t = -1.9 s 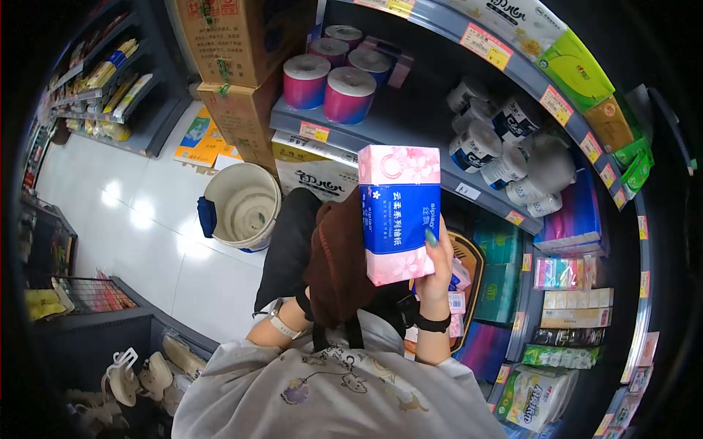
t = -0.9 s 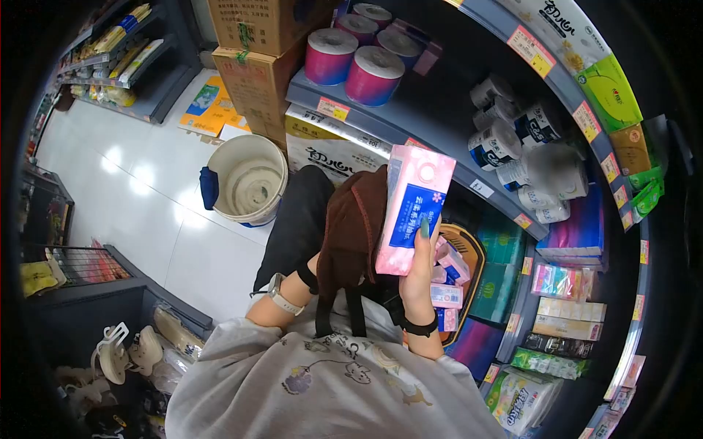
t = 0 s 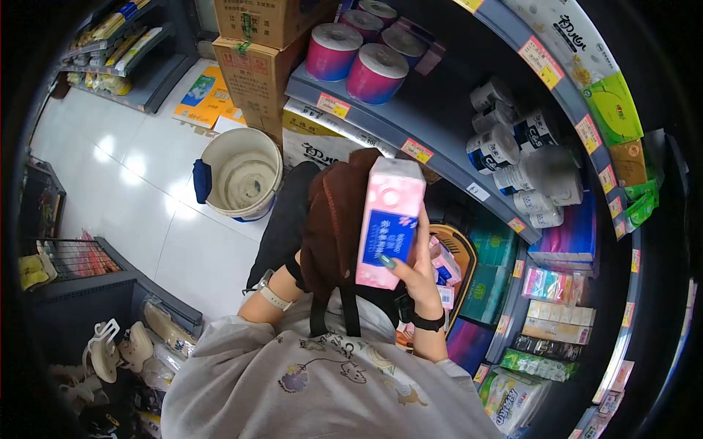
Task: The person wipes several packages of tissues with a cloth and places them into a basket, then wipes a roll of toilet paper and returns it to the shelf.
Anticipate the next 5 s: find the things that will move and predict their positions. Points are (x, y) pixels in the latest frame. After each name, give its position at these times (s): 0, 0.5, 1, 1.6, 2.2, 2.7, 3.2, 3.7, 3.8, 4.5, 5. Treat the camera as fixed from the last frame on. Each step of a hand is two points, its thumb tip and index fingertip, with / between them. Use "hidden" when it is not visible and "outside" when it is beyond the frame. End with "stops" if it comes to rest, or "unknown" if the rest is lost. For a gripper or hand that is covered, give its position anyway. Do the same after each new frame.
brown cloth: (334, 223) (343, 228) (340, 199) (328, 176) (327, 177) (333, 182) (331, 195) (360, 214) (361, 216) (382, 237) (364, 247)
pink and blue tissue pack: (390, 224) (399, 194) (473, 56) (467, 53) (461, 57) (452, 68) (460, 72) stops
pink and blue tissue pack: (445, 296) (445, 296) (445, 296) (445, 296) (445, 296) (445, 296) (445, 296) (433, 296) (432, 297) (435, 269) (419, 222)
left hand: (354, 235)/(358, 210) (353, 243)/(358, 223) (343, 230)/(349, 215) (334, 200)/(340, 190) (335, 195)/(340, 187) (334, 203)/(341, 196) (331, 217)/(338, 209) (341, 233)/(347, 226) (344, 234)/(351, 227) (370, 250)/(378, 246) (385, 258)/(396, 254)
right hand: (386, 261)/(418, 199) (412, 220)/(435, 176) (487, 81)/(499, 53) (479, 64)/(476, 42) (472, 64)/(469, 45) (464, 65)/(465, 56) (486, 185)/(482, 179) (429, 290)/(427, 298) (428, 287)/(428, 300) (439, 296)/(438, 276) (403, 247)/(459, 215)

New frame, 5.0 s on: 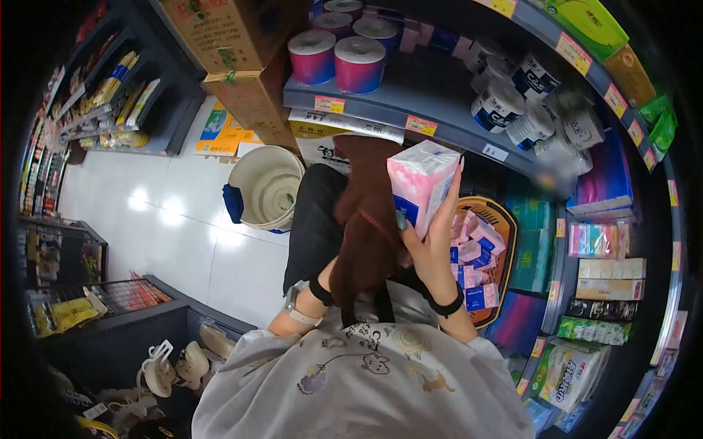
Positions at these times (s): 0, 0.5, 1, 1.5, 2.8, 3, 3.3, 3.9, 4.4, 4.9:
brown cloth: (366, 223) (387, 242) (372, 236) (371, 215) (368, 223) (368, 226) (360, 229) (325, 220) (323, 199) (328, 194)
pink and blue tissue pack: (421, 189) (466, 191) (423, 209) (416, 185) (417, 197) (412, 193) (401, 210) (364, 222) (368, 231) (394, 190)
left hand: (388, 230)/(400, 224) (415, 254)/(421, 211) (385, 238)/(390, 214) (384, 232)/(392, 212) (381, 225)/(384, 205) (381, 230)/(386, 212) (378, 219)/(383, 201) (368, 210)/(367, 185) (351, 203)/(346, 178) (353, 205)/(347, 179)
right hand: (406, 215)/(457, 171) (467, 201)/(478, 172) (449, 195)/(468, 157) (407, 214)/(443, 170) (420, 214)/(422, 183) (418, 196)/(441, 152) (410, 221)/(415, 155) (385, 223)/(413, 166) (383, 242)/(383, 215) (402, 224)/(420, 192)

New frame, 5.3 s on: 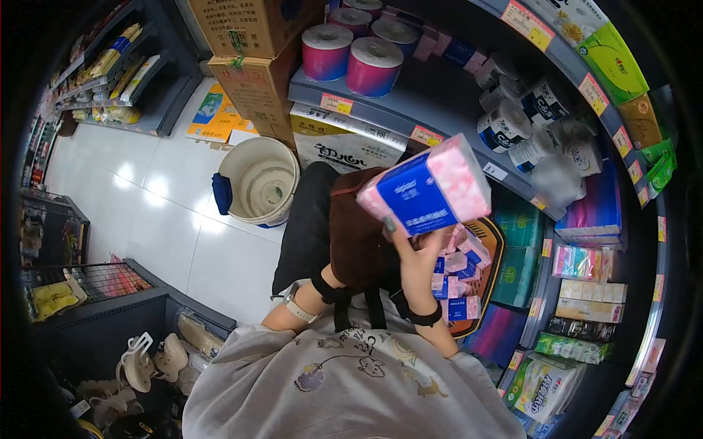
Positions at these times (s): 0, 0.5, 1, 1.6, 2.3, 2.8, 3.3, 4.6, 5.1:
brown cloth: (358, 236) (321, 207) (340, 205) (342, 199) (333, 186) (337, 187) (364, 211) (376, 218) (374, 231)
pink and blue tissue pack: (424, 190) (387, 200) (424, 127) (453, 69) (455, 61) stops
pink and blue tissue pack: hidden hidden hidden hidden hidden (423, 244) (458, 305) (431, 221) (428, 207)
left hand: (394, 233)/(393, 201) (360, 206)/(348, 188) (360, 240)/(358, 213) (353, 221)/(359, 208) (348, 216)/(352, 199) (354, 220)/(357, 196) (372, 246)/(378, 226) (388, 228)/(397, 213) (405, 241)/(408, 218)
right hand: (393, 226)/(420, 203) (413, 227)/(449, 172) (446, 146)/(463, 115) (470, 81)/(474, 61) (465, 64)/(467, 45) (487, 118)/(483, 102) (468, 292)/(482, 290) (436, 296)/(461, 226) (441, 251)/(459, 197)

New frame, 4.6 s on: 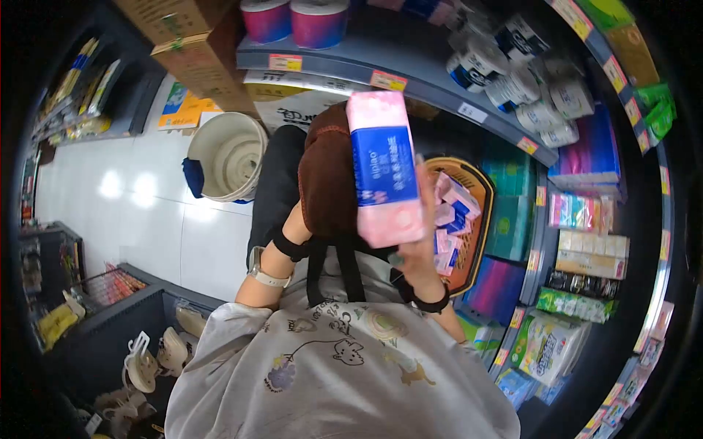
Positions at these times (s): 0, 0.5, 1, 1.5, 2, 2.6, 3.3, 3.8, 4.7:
brown cloth: (327, 172) (329, 188) (339, 168) (337, 203) (309, 190) (311, 179) (352, 211) (305, 184) (312, 169)
pink and blue tissue pack: (386, 167) (366, 146) (398, 142) (386, 176) (355, 192) (362, 198) (407, 128) (353, 90) outside
left hand: (342, 181)/(353, 164) (365, 195)/(366, 168) (372, 214)/(377, 208) (337, 200)/(351, 187) (313, 194)/(334, 171) (315, 196)/(321, 187) (374, 211)/(373, 202) (331, 164)/(317, 148) (330, 194)/(333, 183)
right hand: (394, 257)/(423, 169) (392, 199)/(415, 133) (414, 152)/(412, 134) (415, 147)/(409, 125) (364, 208)/(357, 180) (381, 183)/(376, 156) (411, 136)/(449, 118) (350, 131)/(384, 96) (400, 14)/(397, 11)

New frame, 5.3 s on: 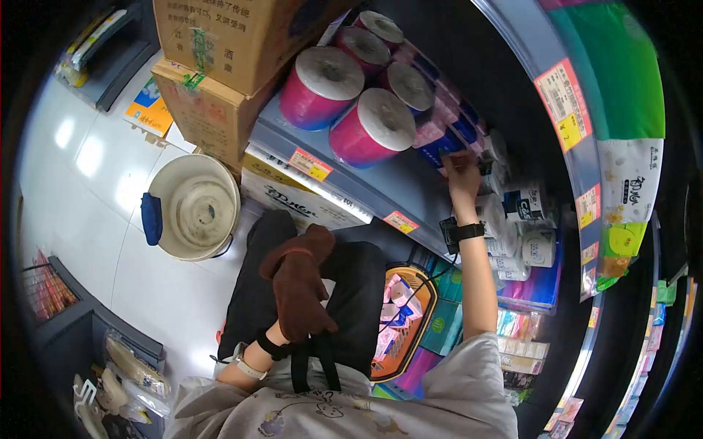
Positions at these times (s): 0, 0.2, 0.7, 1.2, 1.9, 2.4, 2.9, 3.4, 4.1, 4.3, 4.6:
brown cloth: (299, 282) (299, 282) (299, 284) (308, 304) (413, 349) (324, 303) (335, 322) (360, 365) (349, 373) (338, 369) (362, 328)
pink and blue tissue pack: hidden hidden hidden hidden hidden (372, 325) (415, 323) (418, 338) (399, 319) (397, 318) (421, 332)
left hand: (316, 313)/(320, 310) (318, 314)/(322, 310) (320, 318)/(322, 307) (332, 339)/(332, 317) (423, 358)/(443, 334) (329, 321)/(323, 290) (347, 341)/(346, 307) (393, 385)/(405, 356) (380, 363)/(386, 343) (368, 362)/(371, 342) (368, 363)/(387, 363)
right hand: (442, 159)/(450, 153) (446, 159)/(461, 145) (439, 148)/(459, 126) (431, 306)/(435, 294) (357, 317)/(378, 314) (357, 327)/(381, 320) (412, 342)/(418, 332) (409, 374)/(427, 330) (422, 340)/(410, 308) (426, 337)/(420, 308) (449, 325)/(434, 300)

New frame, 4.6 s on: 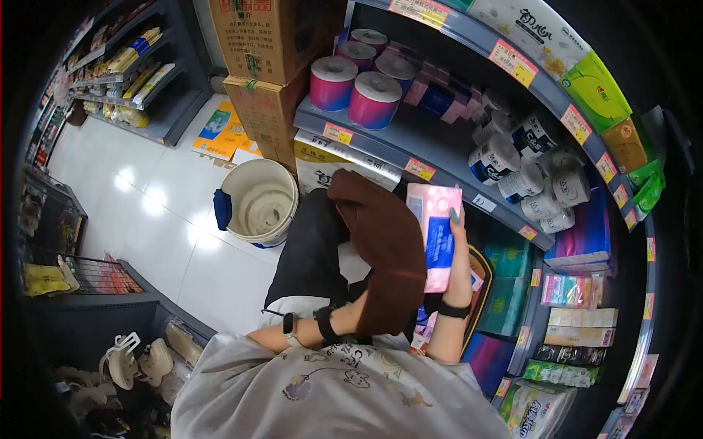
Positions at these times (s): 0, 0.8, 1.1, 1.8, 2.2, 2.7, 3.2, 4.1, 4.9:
brown cloth: (386, 247) (374, 259) (348, 258) (316, 242) (318, 199) (339, 234) (313, 208) (355, 209) (354, 212)
pink and blue tissue pack: (435, 236) (418, 235) (395, 225) (365, 208) (384, 169) (387, 181) (380, 185) (415, 44) (415, 47)
left hand: (395, 285)/(416, 290) (394, 315)/(409, 311) (383, 246)/(377, 220) (348, 242)/(333, 200) (349, 205)/(346, 188) (371, 261)/(368, 231) (354, 232)/(348, 193) (370, 240)/(373, 218) (367, 240)/(373, 219)
right hand: (455, 217)/(443, 206) (444, 228)/(426, 208) (416, 221)/(434, 202) (391, 224)/(387, 183) (403, 179)/(403, 149) (361, 209)/(382, 190) (428, 205)/(451, 159) (433, 48)/(442, 33) (438, 53)/(442, 50)

